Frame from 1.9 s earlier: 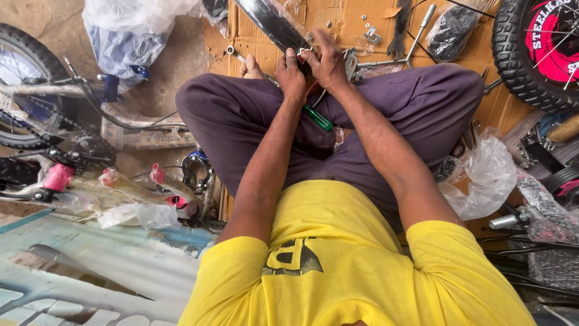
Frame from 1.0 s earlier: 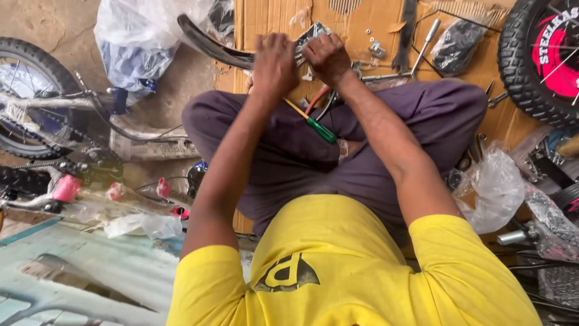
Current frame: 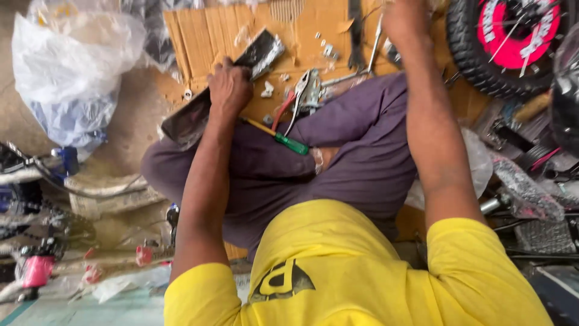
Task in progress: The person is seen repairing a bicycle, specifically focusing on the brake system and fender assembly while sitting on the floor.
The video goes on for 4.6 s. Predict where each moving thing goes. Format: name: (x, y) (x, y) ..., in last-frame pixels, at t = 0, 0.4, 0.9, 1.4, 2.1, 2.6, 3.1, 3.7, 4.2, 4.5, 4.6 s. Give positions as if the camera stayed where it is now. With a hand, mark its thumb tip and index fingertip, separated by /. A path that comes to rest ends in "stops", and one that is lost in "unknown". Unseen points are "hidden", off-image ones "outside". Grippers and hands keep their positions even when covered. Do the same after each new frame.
black plastic-wrapped bicycle fender: (223, 89) (220, 85) (229, 89) (229, 83) (231, 89) (230, 92) (233, 92) (236, 93) (234, 92) stops
small metal bolt: hidden hidden hidden hidden hidden hidden (321, 41) (327, 51) (324, 54) hidden hidden
left hand: (245, 79)/(248, 76) (248, 79)/(246, 72) (260, 83)/(255, 74) (250, 80)/(247, 74) (252, 86)/(252, 79) (248, 61)/(242, 62) (243, 69)/(239, 69) (242, 73)/(241, 66) (242, 72)/(240, 65) (241, 66)/(239, 64) (240, 65)/(239, 64)
right hand: (383, 19)/(382, 16) outside outside (324, 1)/outside (263, 33)/(263, 32) (266, 39)/(269, 34) (326, 42)/(319, 36) (333, 54)/(333, 51) (320, 56)/(322, 55) (258, 63)/(260, 61) (259, 61)/(261, 60)

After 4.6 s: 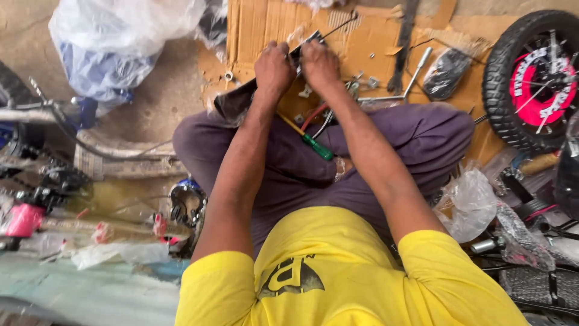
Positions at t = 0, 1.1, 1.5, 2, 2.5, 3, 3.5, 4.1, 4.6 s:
right hand: (306, 54)/(308, 54) (295, 52)/(295, 50) (350, 49)/(346, 43) (375, 55)/(373, 55) (309, 61)/(307, 61) (306, 56)/(305, 55) (304, 56)/(303, 53) (312, 57)/(313, 55) (316, 59)/(311, 55)

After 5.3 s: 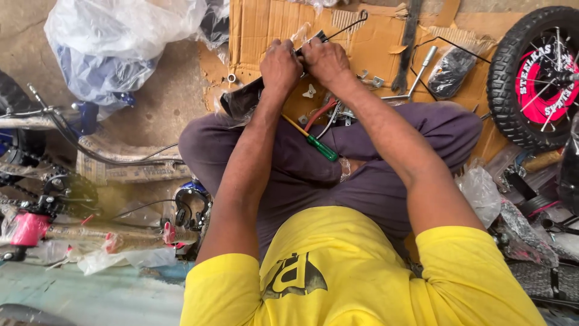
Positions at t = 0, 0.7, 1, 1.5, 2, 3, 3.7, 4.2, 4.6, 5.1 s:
black plastic-wrapped bicycle fender: (274, 77) (276, 76) (274, 77) (275, 82) (273, 74) (268, 85) (323, 63) (289, 154) (264, 139) (262, 131)
black wire fender stay: (341, 31) (343, 30) (342, 31) (342, 39) (343, 34) (281, 23) hidden hidden (311, 125) (278, 112)
red-handled pliers: (324, 113) (324, 113) (324, 113) (324, 113) (324, 113) (324, 113) (324, 113) (315, 123) (309, 129) (314, 114)
left hand: (294, 52)/(291, 50) (293, 55)/(291, 51) (294, 54)/(291, 51) (293, 53)/(289, 52) (290, 48)/(288, 47) (301, 48)/(282, 57) (300, 59)/(296, 63) (283, 181)/(270, 160) (228, 144)/(219, 134) (230, 132)/(214, 123)
right hand: (313, 54)/(313, 49) (310, 55)/(313, 51) (313, 58)/(312, 54) (312, 56)/(312, 57) (309, 55)/(310, 57) (306, 85)/(307, 70) (309, 113)/(313, 92) (327, 130)/(325, 118) (313, 115)/(328, 103) (313, 104)/(316, 93)

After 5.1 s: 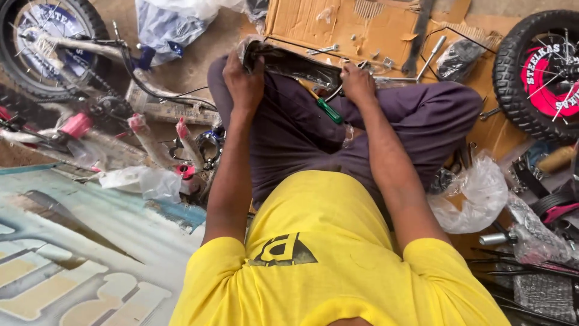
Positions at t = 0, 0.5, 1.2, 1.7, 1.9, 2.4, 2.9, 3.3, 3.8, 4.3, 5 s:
black plastic-wrapped bicycle fender: (289, 63) (316, 106) (294, 86) (332, 85) (335, 95) (349, 97) (320, 76) (289, 64) (298, 63) (290, 60) (291, 60)
black wire fender stay: (306, 47) (312, 63) (321, 87) hidden hidden hidden hidden hidden (320, 60) (318, 57) (316, 56)
red-handled pliers: (344, 85) (371, 69) (379, 69) (372, 76) (371, 83) (388, 90) (342, 53) (336, 113) (308, 84) (300, 75) (303, 79)
left hand: (262, 59)/(251, 46) (314, 114)/(299, 106) (295, 85)/(280, 66) (323, 97)/(320, 67) (326, 97)/(323, 76) (347, 103)/(347, 82) (321, 108)/(312, 64) (263, 62)/(259, 41) (271, 60)/(267, 47) (270, 62)/(268, 43) (274, 66)/(273, 44)
right hand: (343, 73)/(348, 63) (367, 61)/(375, 62) (354, 87)/(356, 63) (349, 94)/(350, 84) (354, 102)/(352, 93) (379, 111)/(371, 102) (338, 88)/(344, 58) (329, 142)/(331, 123) (311, 111)/(309, 83) (314, 92)/(310, 62) (311, 94)/(311, 68)

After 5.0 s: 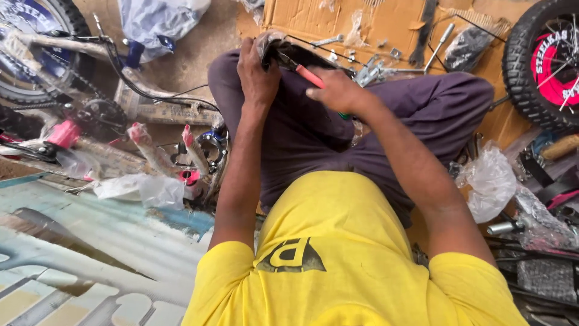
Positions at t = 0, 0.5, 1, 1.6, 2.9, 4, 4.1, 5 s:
black plastic-wrapped bicycle fender: (291, 52) (289, 51) (290, 54) (289, 51) (294, 54) (298, 56) (296, 58) (298, 88)
black wire fender stay: (318, 47) (323, 48) (326, 47) (325, 45) (329, 49) (330, 50) (324, 42) hidden
red-handled pliers: (303, 72) (305, 66) (302, 67) (303, 66) (308, 70) (321, 82) (364, 92) (422, 64)
left hand: (272, 58)/(270, 34) (273, 60)/(271, 35) (272, 59)/(268, 35) (273, 62)/(267, 36) (274, 64)/(268, 37) (275, 59)/(269, 39) (271, 53)/(264, 37) (296, 102)/(317, 75)
right hand: (312, 88)/(312, 59) (311, 85)/(308, 62) (320, 84)/(314, 54) (314, 83)/(312, 56) (311, 92)/(304, 65) (329, 103)/(325, 85) (358, 98)/(358, 98) (361, 118)/(358, 94)

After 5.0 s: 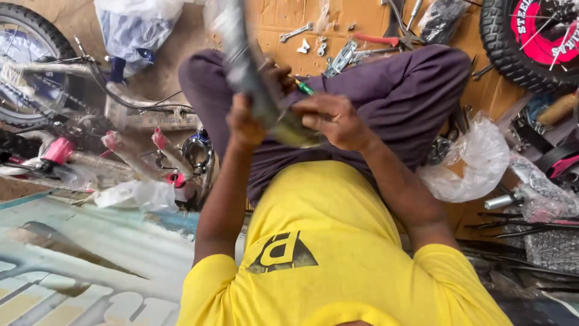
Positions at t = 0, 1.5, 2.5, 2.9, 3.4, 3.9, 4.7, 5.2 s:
black plastic-wrapped bicycle fender: (253, 81) (305, 94) (341, 106) (341, 97) (335, 96) (341, 65) hidden hidden
green-handled screwdriver: (303, 88) (362, 117) (387, 92) (430, 78) (494, 99) (409, 106) (420, 34) (424, 5)
left hand: (249, 95)/(268, 66) (304, 80)/(326, 72) (348, 83)/(362, 103) (352, 59)/(364, 78) (345, 57)/(361, 74) (320, 42)/(353, 30) outside outside
right hand: (321, 103)/(316, 81) (355, 121)/(352, 105) (377, 107)/(399, 97) (373, 95)/(397, 103) (416, 77)/(434, 83) (379, 122)/(386, 105) (486, 39)/(468, 34) outside

